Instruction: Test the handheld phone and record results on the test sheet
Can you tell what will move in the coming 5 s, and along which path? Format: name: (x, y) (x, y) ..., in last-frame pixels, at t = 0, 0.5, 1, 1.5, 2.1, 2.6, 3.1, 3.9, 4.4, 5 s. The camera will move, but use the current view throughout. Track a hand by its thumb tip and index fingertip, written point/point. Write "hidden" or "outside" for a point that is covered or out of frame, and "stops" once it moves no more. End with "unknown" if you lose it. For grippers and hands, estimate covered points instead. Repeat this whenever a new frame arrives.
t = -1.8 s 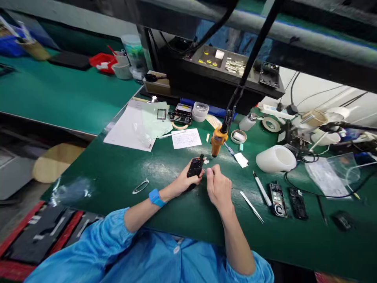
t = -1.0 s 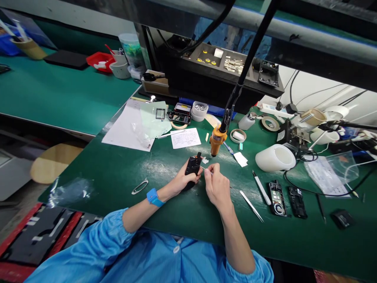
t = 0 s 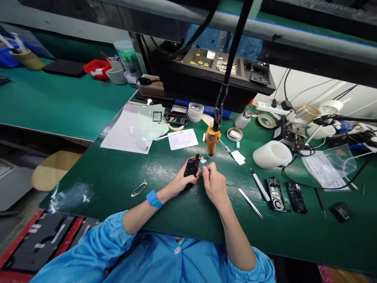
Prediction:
black handheld phone: (191, 168) (192, 168) (193, 169) (187, 166) (186, 168) (186, 169) (191, 161) (192, 162) (185, 159) (147, 141)
small white test sheet: (183, 139) (183, 139) (183, 139) (183, 139) (183, 139) (183, 139) (183, 139) (183, 139) (183, 139) (178, 150)
left hand: (196, 180)/(200, 160) (198, 180)/(200, 159) (198, 181)/(200, 158) (190, 153)/(184, 151) (193, 156)/(183, 155) (188, 153)/(188, 155) (192, 158)/(192, 153) (197, 164)/(195, 162) (186, 165)/(185, 158) (148, 135)/(152, 138)
right hand: (203, 167)/(204, 173) (205, 165)/(206, 175) (207, 163)/(205, 175) (204, 164)/(202, 165) (191, 173)/(191, 170) (189, 173)/(188, 170) (193, 171)/(191, 167) unknown

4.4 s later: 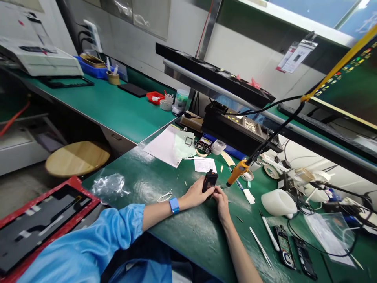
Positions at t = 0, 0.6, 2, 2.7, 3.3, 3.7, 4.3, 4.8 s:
black handheld phone: (209, 183) (186, 159) (192, 165) (193, 164) (195, 163) (191, 159) (189, 159) (194, 164)
small white test sheet: (205, 165) (202, 174) stops
blue ballpoint pen: (239, 184) (239, 184) (250, 195) (213, 191) (219, 195) (221, 192) (221, 197) (219, 188)
left hand: (212, 188)/(210, 182) (191, 155)/(188, 158) (196, 159)/(197, 169) (198, 159)/(197, 167) (197, 158)/(199, 166) (190, 151)/(194, 159) (186, 149)/(193, 159) (193, 153)/(198, 163)
right hand: (213, 189)/(207, 188) (197, 187)/(196, 181) (248, 195)/(244, 194) (208, 191)/(206, 187) (214, 194)/(211, 194) (217, 187)/(215, 186) (210, 188)/(211, 191) (208, 178)/(213, 186)

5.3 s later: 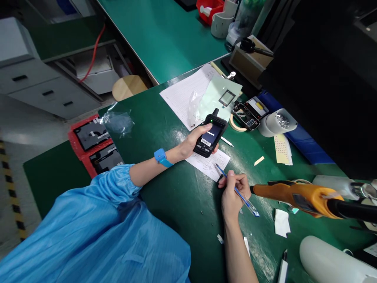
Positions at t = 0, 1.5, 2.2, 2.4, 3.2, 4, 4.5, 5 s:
blue ballpoint pen: (237, 190) (230, 191) stops
left hand: (216, 120)/(217, 143) (210, 115)/(219, 141) stops
right hand: (231, 167)/(230, 182) (216, 170)/(221, 184) stops

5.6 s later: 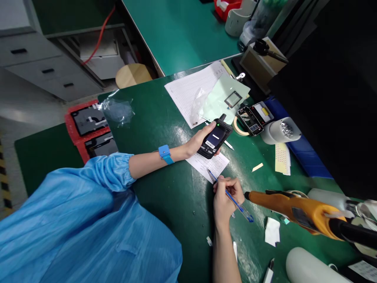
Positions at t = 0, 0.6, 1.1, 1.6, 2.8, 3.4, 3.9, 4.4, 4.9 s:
blue ballpoint pen: (230, 197) (230, 197) (225, 197) (221, 198) (222, 198) (228, 197) (230, 196) stops
right hand: (219, 172)/(223, 190) (220, 174)/(222, 190) (214, 175)/(217, 191) (210, 176)/(212, 191) (211, 176)/(213, 191) (217, 175)/(220, 190) (221, 175)/(223, 190) stops

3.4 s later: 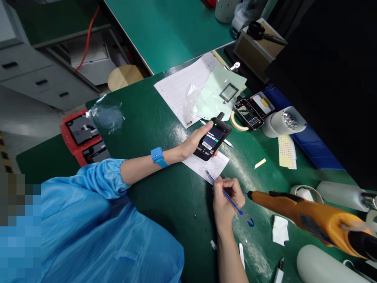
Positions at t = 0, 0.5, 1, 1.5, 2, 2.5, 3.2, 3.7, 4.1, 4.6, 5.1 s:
black handheld phone: (212, 139) (212, 140) (210, 140) (211, 141) (210, 141) (211, 143) (211, 143) (208, 135) stops
blue ballpoint pen: (230, 199) (231, 198) (232, 198) (232, 198) (230, 199) (230, 199) (229, 200) (229, 207) (226, 204) (227, 204) (230, 203)
left hand: (215, 118)/(217, 148) (216, 116)/(219, 145) (215, 112)/(223, 139) (216, 116)/(216, 149) (216, 115)/(215, 147) (219, 120)/(216, 153) (218, 120)/(216, 151) (214, 113)/(218, 139) (212, 111)/(217, 138) (213, 116)/(215, 142) (212, 114)/(215, 141)

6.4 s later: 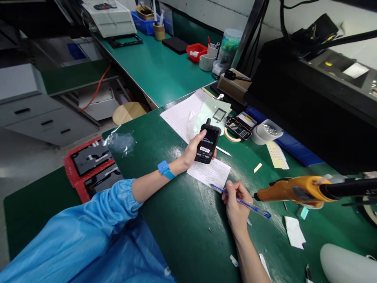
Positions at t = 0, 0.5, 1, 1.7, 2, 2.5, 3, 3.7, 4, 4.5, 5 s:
blue ballpoint pen: (240, 201) (240, 201) (242, 201) (247, 203) (230, 191) (234, 199) (229, 181) (225, 199) (225, 187) (233, 203) (233, 200)
left hand: (209, 126)/(217, 145) (208, 127)/(213, 144) (210, 128)/(214, 145) (210, 128)/(216, 146) (208, 127)/(216, 145) (207, 126)/(217, 142) (206, 125)/(218, 140) (206, 122)/(218, 137) stops
right hand: (228, 178)/(227, 196) (229, 178)/(229, 196) (232, 177)/(229, 193) (244, 180)/(227, 186) (231, 178)/(229, 175) (226, 182)/(232, 187) (228, 181)/(233, 171) (223, 182)/(226, 187) (224, 181)/(228, 174) (222, 180)/(225, 187) (223, 180)/(223, 182)

